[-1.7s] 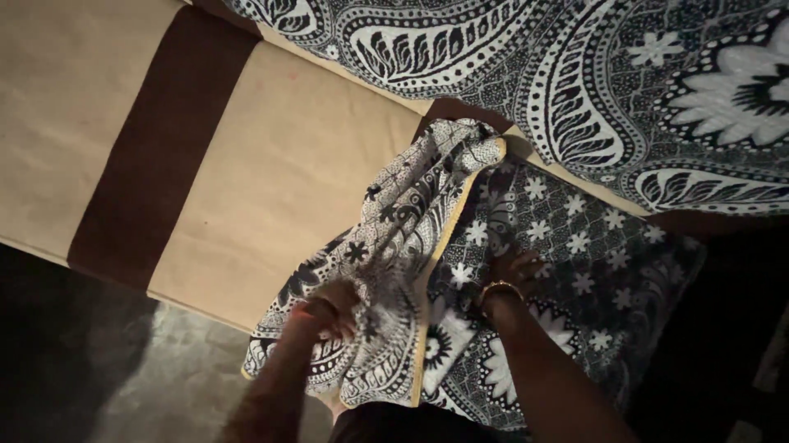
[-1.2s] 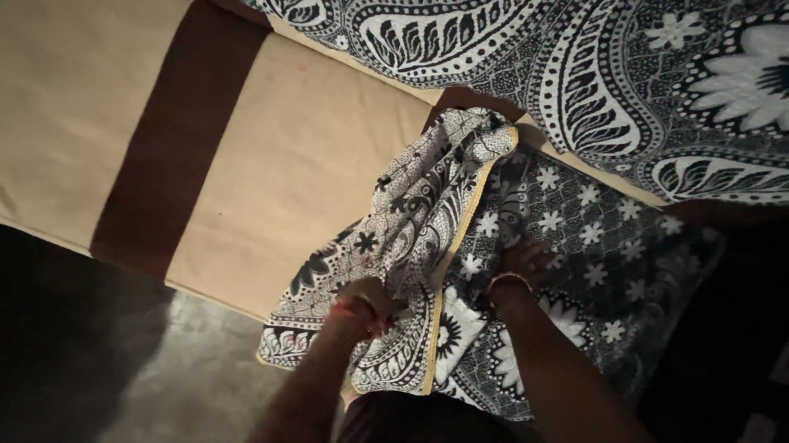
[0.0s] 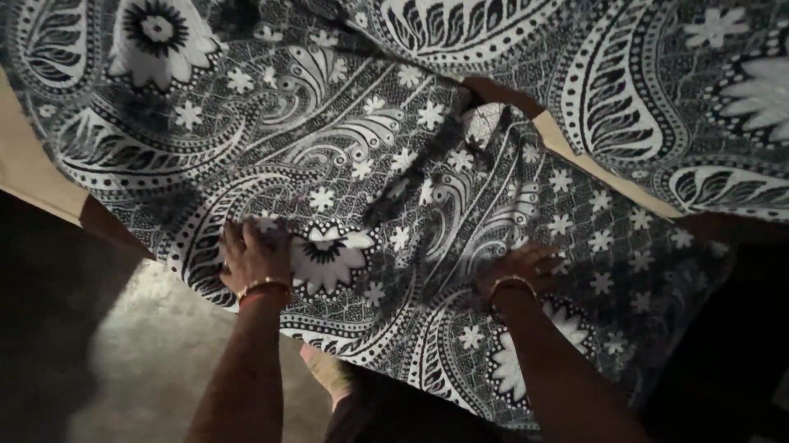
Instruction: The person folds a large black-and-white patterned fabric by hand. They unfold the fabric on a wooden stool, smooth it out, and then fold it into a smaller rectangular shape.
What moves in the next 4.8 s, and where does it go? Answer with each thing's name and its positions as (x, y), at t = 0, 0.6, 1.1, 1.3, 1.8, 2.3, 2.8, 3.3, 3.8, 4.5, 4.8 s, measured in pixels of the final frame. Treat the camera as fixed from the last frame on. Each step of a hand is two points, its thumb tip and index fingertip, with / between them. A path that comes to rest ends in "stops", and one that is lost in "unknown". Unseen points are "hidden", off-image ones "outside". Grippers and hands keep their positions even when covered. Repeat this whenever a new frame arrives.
black-and-white paisley fabric cover: (364, 221) (342, 232) (342, 210) (333, 204) (325, 209) (349, 237) (359, 229) (359, 221) (355, 227) (361, 230) (352, 269)
left hand: (291, 234)/(248, 221) (366, 217)/(392, 195) (197, 253)/(142, 255) (194, 256)/(189, 270) (156, 303)/(121, 311) (348, 168)/(323, 145) (337, 96)/(329, 92) (295, 137)/(254, 131) (277, 102)/(255, 86) (447, 236)/(456, 198) (473, 248)/(480, 202)
right hand: (484, 268)/(535, 243) (485, 272)/(543, 235) (485, 271)/(543, 241) (478, 270)/(538, 238) (480, 270)/(540, 235) (484, 238)/(519, 210) (496, 231)/(521, 211) (496, 224)/(530, 204) (495, 234)/(531, 208) (490, 237)/(532, 202) (480, 249)/(489, 220)

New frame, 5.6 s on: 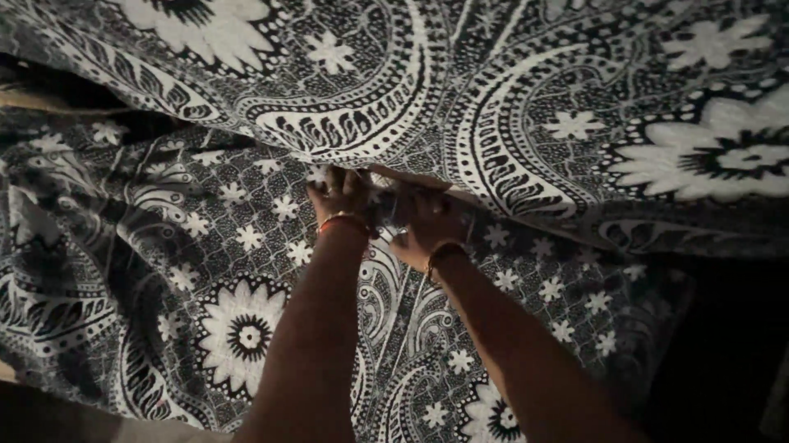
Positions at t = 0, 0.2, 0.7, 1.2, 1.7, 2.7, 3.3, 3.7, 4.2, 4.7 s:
black-and-white paisley fabric cover: (271, 293) (266, 288) (258, 282) (257, 284) (251, 267) (252, 289) (251, 268) (257, 274) (256, 266) (255, 273)
left hand: (379, 232)/(367, 170) (373, 214)/(367, 166) (362, 197)/(384, 171) (371, 205)/(379, 174) (370, 192)/(384, 161) (385, 191)/(381, 174) (372, 195)/(386, 164) (372, 198)/(378, 169) (359, 207)/(385, 158) (363, 208)/(384, 165)
right hand: (396, 243)/(410, 193) (410, 244)/(420, 202) (423, 242)/(446, 200) (406, 241)/(421, 191) (411, 224)/(419, 170) (397, 223)/(398, 207) (457, 237)/(483, 196) (450, 214)/(473, 203) (450, 217)/(461, 184) (449, 230)/(453, 190)

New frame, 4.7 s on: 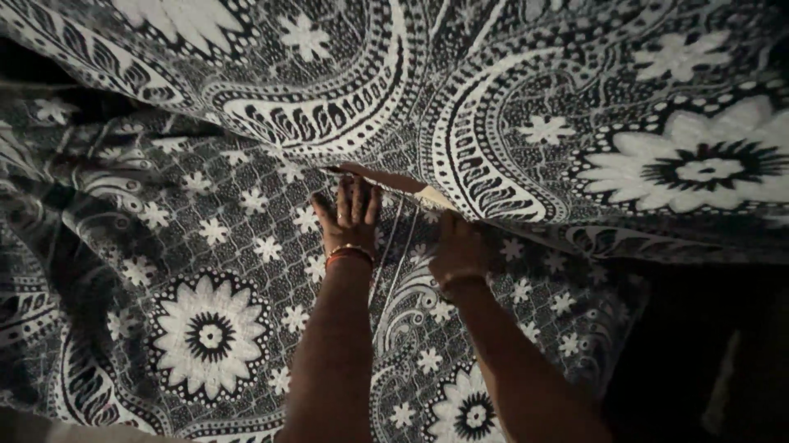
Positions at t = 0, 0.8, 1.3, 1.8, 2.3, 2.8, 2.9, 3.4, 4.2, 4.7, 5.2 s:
black-and-white paisley fabric cover: (237, 293) (256, 297) (257, 299) (258, 307) (259, 307) (271, 313) (271, 312) (274, 311) (279, 311) (277, 306) (270, 303)
left hand: (355, 227)/(378, 183) (397, 267)/(327, 229) (405, 290)/(327, 229) (406, 293)/(328, 233) (407, 293)/(330, 234) (419, 287)/(337, 237) (420, 281)/(336, 239) (416, 292)/(335, 233) unknown
right hand: (443, 252)/(449, 210) (445, 246)/(454, 193) (437, 256)/(438, 192) (419, 248)/(427, 186) (415, 258)/(415, 191) (424, 257)/(422, 196) (431, 261)/(434, 204) (483, 255)/(494, 208) (512, 280)/(524, 228) (497, 276)/(501, 219) (462, 262)/(474, 208)

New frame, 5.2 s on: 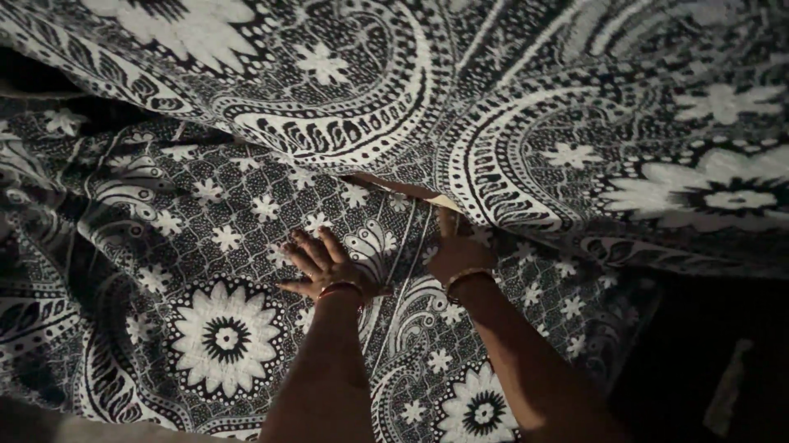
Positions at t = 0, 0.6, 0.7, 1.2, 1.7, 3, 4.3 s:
left hand: (389, 283)/(319, 227) (388, 294)/(318, 233) (388, 290)/(320, 230) (389, 294)/(324, 237) (391, 288)/(330, 235) (295, 225)/(275, 196) (342, 227)/(341, 183)
right hand: (439, 257)/(452, 205) (397, 270)/(404, 211) (385, 260)/(393, 195) (384, 243)/(382, 189) (370, 248)/(373, 186) (374, 239)/(383, 206) (381, 239)/(388, 208)

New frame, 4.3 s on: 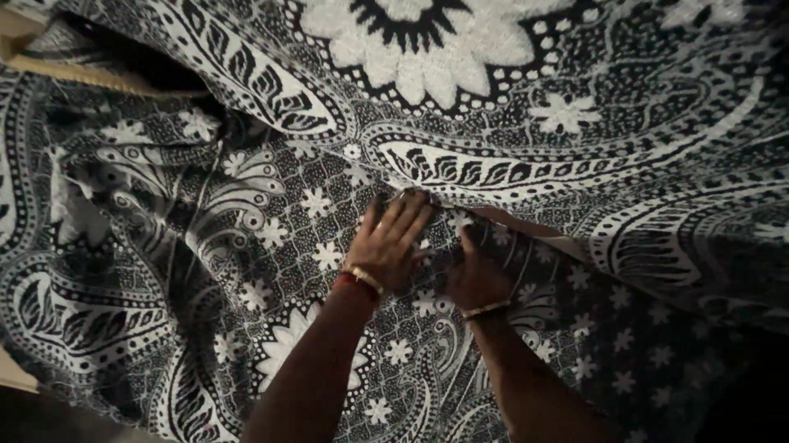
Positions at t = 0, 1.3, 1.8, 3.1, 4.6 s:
black-and-white paisley fabric cover: (318, 308) (339, 304) stops
left hand: (427, 249)/(427, 203) (344, 263)/(318, 221) (337, 264)/(317, 223) (341, 274)/(322, 234) (342, 271)/(324, 229)
right hand: (456, 260)/(464, 227) (465, 260)/(470, 229) (415, 234)/(438, 197) (382, 214)/(407, 179) (370, 221)/(393, 171)

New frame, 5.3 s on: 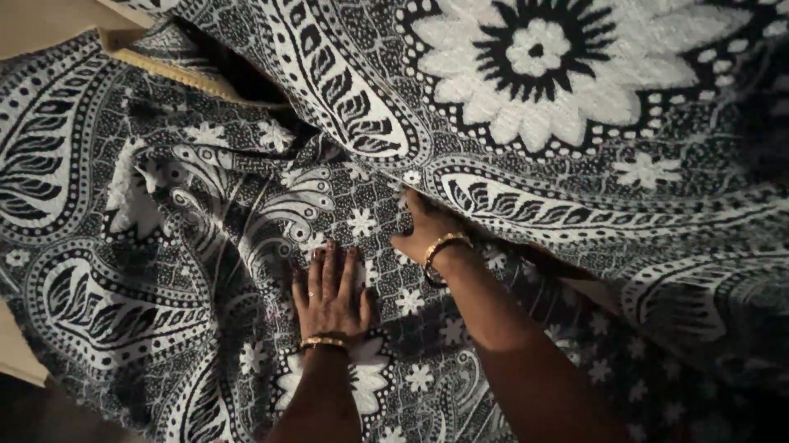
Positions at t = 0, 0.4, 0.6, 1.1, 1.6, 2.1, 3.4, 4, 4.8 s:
black-and-white paisley fabric cover: (367, 330) (371, 337) (367, 337) (359, 330) (324, 346) (303, 357) (282, 321) (277, 323) (292, 347)
left hand: (364, 294)/(350, 249) (369, 299)/(354, 255) (363, 300)/(348, 255) (359, 290)/(341, 247) (355, 307)/(340, 261) (348, 297)/(332, 258) outside outside (238, 277)/(209, 230)
right hand: (393, 240)/(406, 188) (419, 256)/(450, 211) (407, 243)/(443, 192) (420, 241)/(448, 186) (356, 230)/(350, 200) (307, 211)/(294, 173) (321, 226)/(318, 200) (342, 237)/(331, 200) (350, 239)/(336, 204)

